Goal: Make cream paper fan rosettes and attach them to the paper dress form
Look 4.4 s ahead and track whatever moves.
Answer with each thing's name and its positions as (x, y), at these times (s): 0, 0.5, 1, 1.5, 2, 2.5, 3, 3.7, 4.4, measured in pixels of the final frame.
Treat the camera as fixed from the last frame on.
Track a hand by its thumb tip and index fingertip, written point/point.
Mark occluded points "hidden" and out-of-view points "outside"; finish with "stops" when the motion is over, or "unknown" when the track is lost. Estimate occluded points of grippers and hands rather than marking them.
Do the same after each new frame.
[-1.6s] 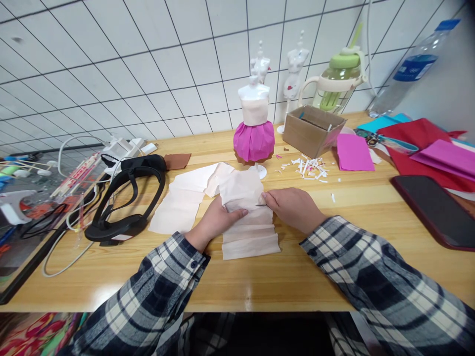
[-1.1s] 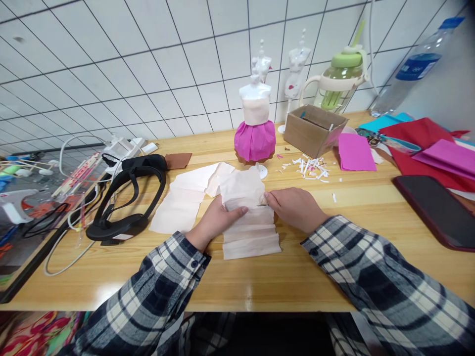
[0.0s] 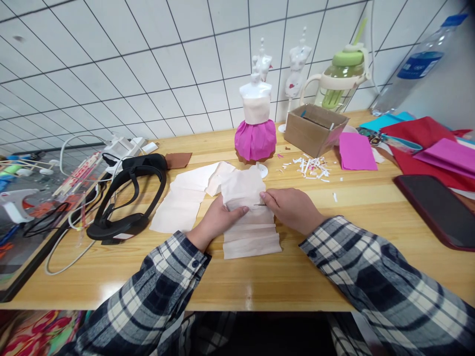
right hand: (263, 194)/(269, 204) (263, 196)/(269, 206) (263, 196)/(269, 206) (262, 196)/(268, 206) (260, 196)/(267, 206) (261, 196)/(268, 206) (258, 197)/(265, 206) (256, 198)/(262, 207) (260, 194)/(264, 195)

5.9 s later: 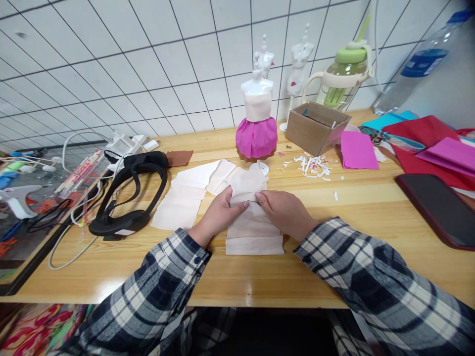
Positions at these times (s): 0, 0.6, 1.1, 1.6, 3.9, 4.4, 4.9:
left hand: (252, 202)/(249, 185) (253, 203)/(250, 187) (253, 203)/(249, 190) (250, 202)/(245, 189) (250, 202)/(247, 195) unknown

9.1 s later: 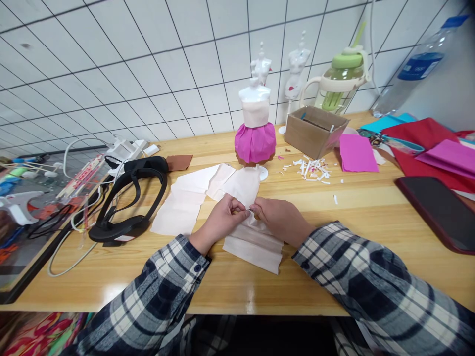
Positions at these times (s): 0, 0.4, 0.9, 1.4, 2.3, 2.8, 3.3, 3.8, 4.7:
creased cream paper piece: (253, 242) (255, 244) (258, 246) (258, 246) (257, 211) (260, 206) (263, 205) (266, 205) (266, 213)
long cream paper sheet: (207, 184) (207, 184) (203, 183) (199, 180) (192, 176) stops
black thread snips: (250, 209) (252, 206) (260, 216) (260, 214) (311, 180) (300, 170) (288, 180) (282, 186) (279, 190)
left hand: (253, 213)/(244, 206) (253, 214)/(245, 210) (228, 190)/(222, 172) unknown
right hand: (252, 207)/(258, 213) (255, 202)/(259, 210) (259, 224)/(252, 219) (259, 220)/(255, 218) (299, 170)/(298, 177) (294, 174)/(291, 173) (293, 183)/(286, 167) (280, 187)/(276, 186) (273, 194)/(280, 187)

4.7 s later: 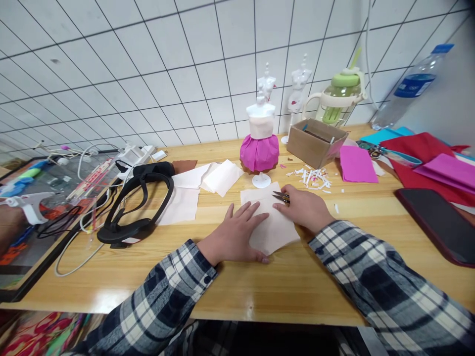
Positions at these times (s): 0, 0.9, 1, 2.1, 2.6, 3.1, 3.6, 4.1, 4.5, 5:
creased cream paper piece: (269, 220) (274, 228) (263, 213) (248, 200) (251, 201) (249, 195) (253, 202) (233, 188) stops
black thread snips: (282, 198) (285, 191) (287, 188) (278, 195) (281, 194) (281, 195) (281, 196) (277, 199) (263, 208) (261, 209)
left hand: (268, 265)/(270, 216) (268, 246)/(275, 222) (254, 222)/(259, 203) (258, 213)/(259, 199) (263, 223)/(258, 198) (251, 207)/(244, 188) (257, 214)/(257, 195) (245, 201)/(237, 181) (247, 204)/(238, 184) (249, 205)/(242, 186)
right hand: (276, 201)/(283, 195) (275, 196)/(276, 182) (276, 195)/(276, 183) (261, 204)/(265, 203) (263, 201)/(274, 203) (262, 205)/(267, 201) (262, 203)/(271, 204) (272, 190)/(269, 201) (260, 205)/(263, 216) (258, 204)/(262, 217)

